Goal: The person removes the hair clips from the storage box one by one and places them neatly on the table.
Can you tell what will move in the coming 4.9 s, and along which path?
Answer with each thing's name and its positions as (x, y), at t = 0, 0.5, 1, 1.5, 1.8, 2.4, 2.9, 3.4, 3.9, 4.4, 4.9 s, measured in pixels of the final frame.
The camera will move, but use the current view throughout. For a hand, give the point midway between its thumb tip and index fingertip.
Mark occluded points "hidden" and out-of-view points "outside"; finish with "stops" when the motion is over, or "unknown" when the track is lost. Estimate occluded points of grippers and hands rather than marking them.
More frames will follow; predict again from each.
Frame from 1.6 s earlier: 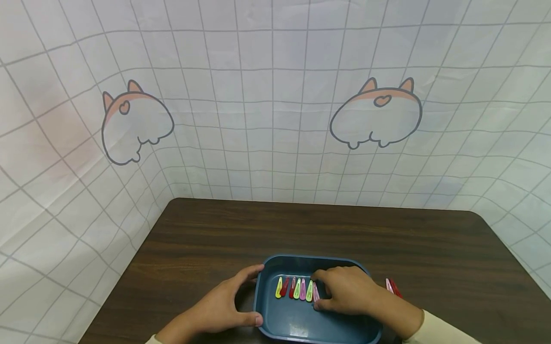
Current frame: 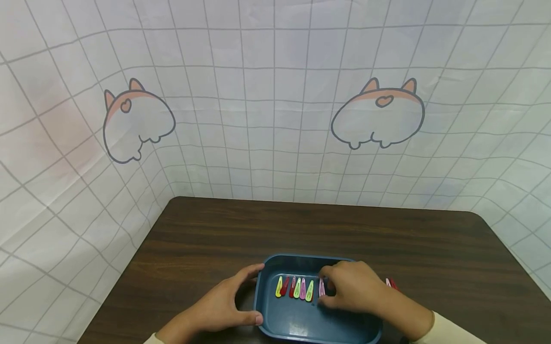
light pink hair clip: (322, 288) (328, 283) (334, 277) (347, 274) (354, 272) (368, 271) (380, 271) (390, 274) (398, 278) (404, 280) (402, 288)
right hand: (317, 285) (323, 278) (329, 273) (340, 270) (347, 268) (359, 268) (371, 266) (381, 269) (390, 274) (395, 276) (394, 283)

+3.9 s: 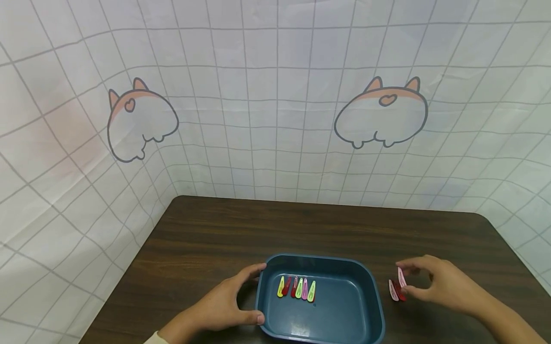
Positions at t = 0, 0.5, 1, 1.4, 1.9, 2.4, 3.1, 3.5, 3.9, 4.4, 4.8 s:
light pink hair clip: (401, 277) (407, 280) (406, 287) stops
right hand: (393, 273) (398, 276) (397, 283) (396, 284) (397, 285) (396, 284) (388, 262) (378, 257) (365, 258) (352, 261) (341, 266)

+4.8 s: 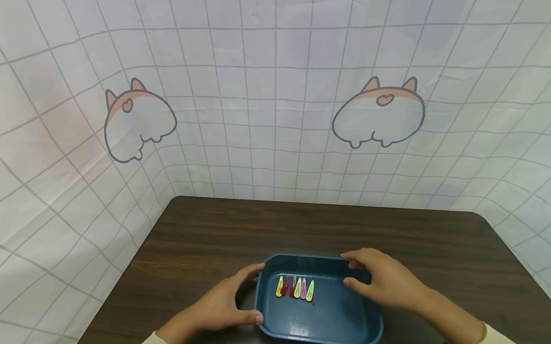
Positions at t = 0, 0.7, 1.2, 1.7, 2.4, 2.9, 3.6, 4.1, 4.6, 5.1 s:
light green hair clip: (310, 290) (310, 290) (310, 290) (310, 290) (310, 290) (310, 290) (310, 290) (310, 292) (314, 290) (323, 286)
right hand: (339, 266) (325, 273) (319, 276) (313, 280) (308, 285) (306, 287) (306, 289) (306, 289) (308, 286) (318, 283)

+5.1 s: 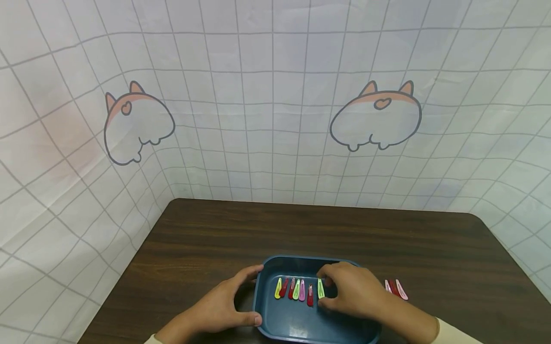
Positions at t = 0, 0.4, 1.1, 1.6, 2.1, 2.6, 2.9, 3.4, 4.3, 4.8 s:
light green hair clip: (321, 289) (331, 284) (348, 277) (361, 275) (375, 277) (386, 276) (389, 281) (385, 287) stops
right hand: (316, 286) (325, 281) (342, 275) (354, 273) (367, 274) (377, 276) (380, 279) (375, 284) stops

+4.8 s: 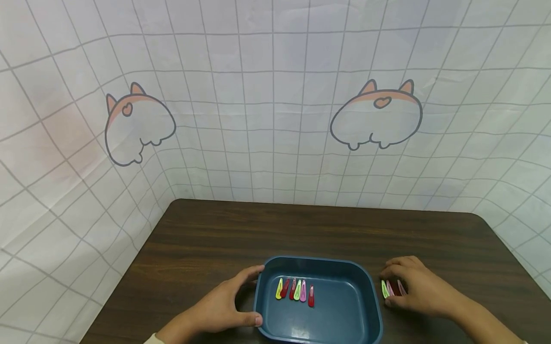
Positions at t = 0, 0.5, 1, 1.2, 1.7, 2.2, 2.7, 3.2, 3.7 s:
right hand: (377, 285) (371, 269) (353, 264) (347, 265) (333, 273) (321, 282) (314, 285) (308, 287) (307, 291)

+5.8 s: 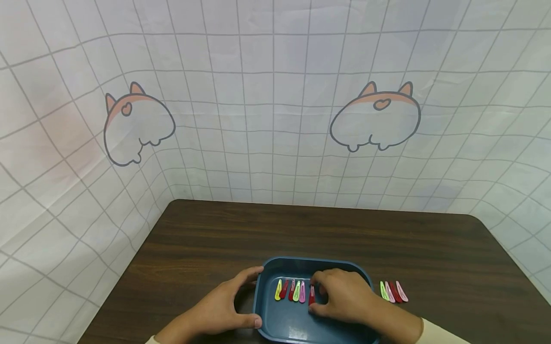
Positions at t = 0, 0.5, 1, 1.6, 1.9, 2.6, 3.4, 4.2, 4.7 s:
red hair clip: (313, 295) (319, 290) (330, 285) (339, 278) (347, 275) (369, 273) (388, 274) (402, 275) (406, 279)
right hand: (307, 293) (314, 287) (325, 282) (333, 275) (341, 272) (363, 270) (381, 269) (394, 271) (397, 274)

